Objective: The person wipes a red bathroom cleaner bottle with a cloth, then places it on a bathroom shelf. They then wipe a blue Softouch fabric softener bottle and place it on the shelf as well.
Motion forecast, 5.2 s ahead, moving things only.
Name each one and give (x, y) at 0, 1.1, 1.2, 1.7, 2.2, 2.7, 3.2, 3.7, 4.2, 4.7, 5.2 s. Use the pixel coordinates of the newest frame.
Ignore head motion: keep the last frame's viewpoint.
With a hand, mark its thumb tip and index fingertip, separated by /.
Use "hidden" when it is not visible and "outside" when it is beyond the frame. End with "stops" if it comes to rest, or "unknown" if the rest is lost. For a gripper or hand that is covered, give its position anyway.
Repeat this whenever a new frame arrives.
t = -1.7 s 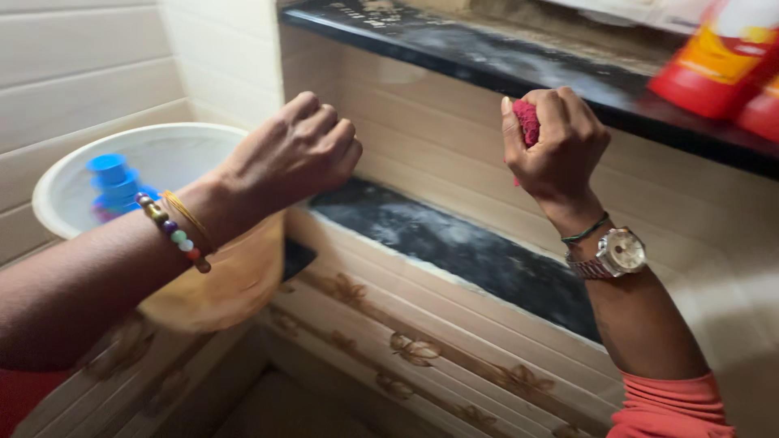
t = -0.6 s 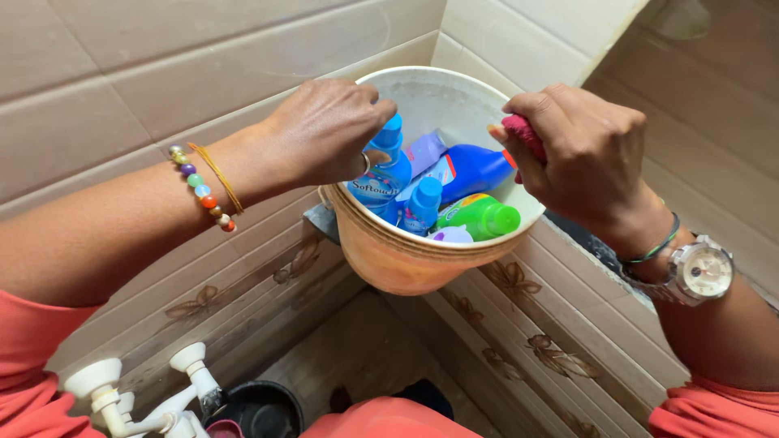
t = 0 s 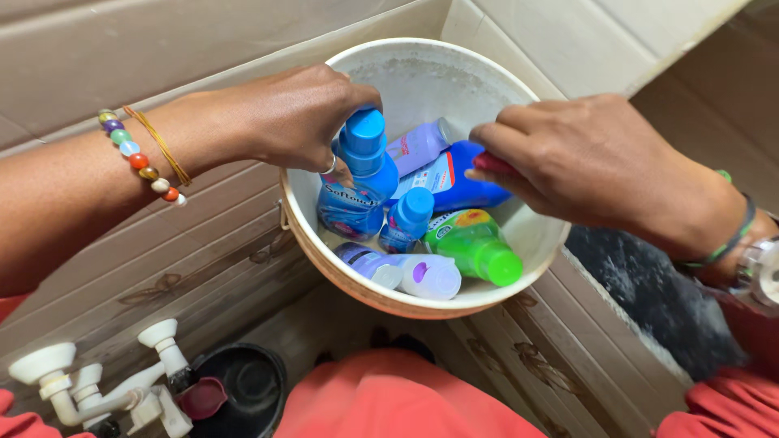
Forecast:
red cleaning cloth: (493, 164) (461, 130) (462, 114) (503, 96) (621, 232) (616, 423) outside outside outside (401, 418) hidden
large blue Softouch fabric softener bottle: (358, 183) (351, 124) (351, 103) (505, 63) (609, 106) (675, 271) (591, 395) (493, 395) (445, 384) (384, 392) (390, 409)
left hand: (340, 181)/(368, 121) (374, 104)/(352, 44) (371, 77)/(344, 36) unknown
right hand: (480, 170)/(490, 146) (444, 160)/(446, 116) (440, 154)/(440, 98) (410, 123)/(433, 24) (618, 126)/(630, 85) (627, 357)/(607, 291) outside/(550, 392) (496, 436)/(497, 411) outside/(584, 432) outside/(380, 431) outside/(446, 391)

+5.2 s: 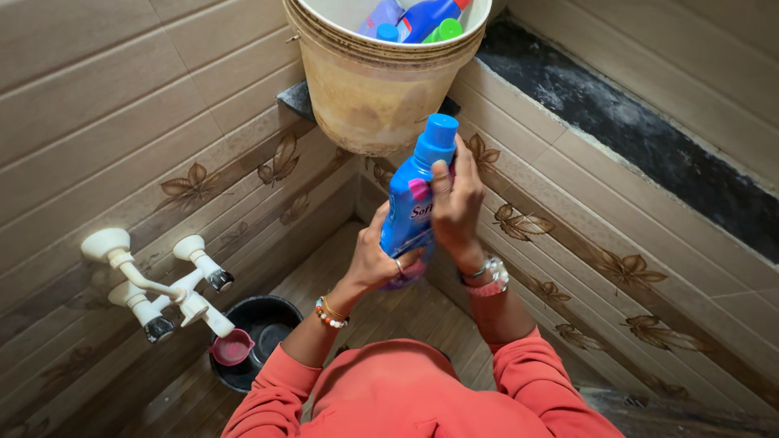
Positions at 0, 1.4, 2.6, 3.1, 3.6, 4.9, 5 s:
red cleaning cloth: hidden (455, 123) (490, 181) (490, 155) (489, 173) (429, 191) (434, 198)
large blue Softouch fabric softener bottle: (414, 204) (428, 206) (447, 193) (447, 202) (446, 211) (401, 186) (391, 179)
left hand: (420, 252)/(400, 199) (437, 245)/(418, 195) (458, 232)/(443, 184) (463, 247)/(443, 194) (459, 254)/(436, 201) (416, 213)/(413, 186) (404, 206)/(406, 182)
right hand: (436, 162)/(448, 129) (441, 160)/(449, 149) (467, 221)/(487, 176) (467, 205)/(472, 167) (485, 206)/(481, 170) (456, 227)/(424, 199) (461, 227)/(430, 204)

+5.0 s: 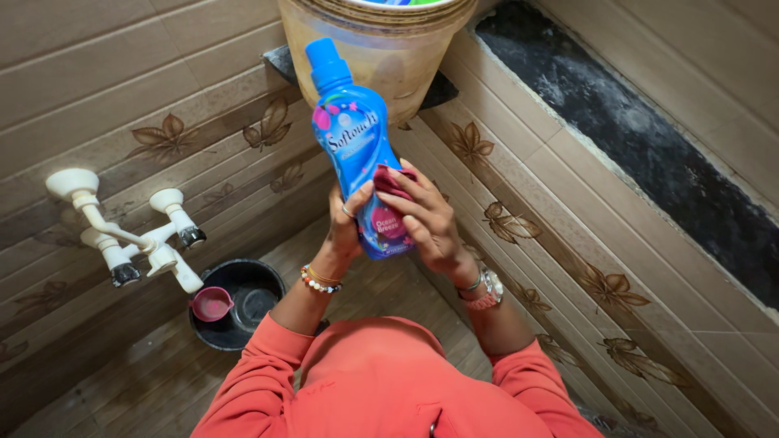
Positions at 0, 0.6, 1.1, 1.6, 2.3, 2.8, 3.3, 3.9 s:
red cleaning cloth: (392, 181) (373, 229) (394, 175) (444, 201) (424, 207) (414, 206) (449, 180) (434, 133)
large blue Softouch fabric softener bottle: (358, 156) (366, 178) (371, 192) (378, 195) (374, 190) (393, 186) (407, 188) (413, 182)
left hand: (365, 186)/(376, 162) (344, 170)/(376, 167) (358, 178)/(386, 167) (355, 178)/(380, 169) (366, 189)/(390, 180) (400, 221)/(390, 181) (401, 211)/(411, 181) (388, 196)/(411, 174)
right hand: (413, 216)/(389, 188) (373, 257)/(362, 234) (400, 209)/(396, 175) (446, 206)/(456, 182) (443, 197)/(421, 172) (403, 216)/(443, 166) (463, 168)/(445, 122) (423, 154)/(434, 111)

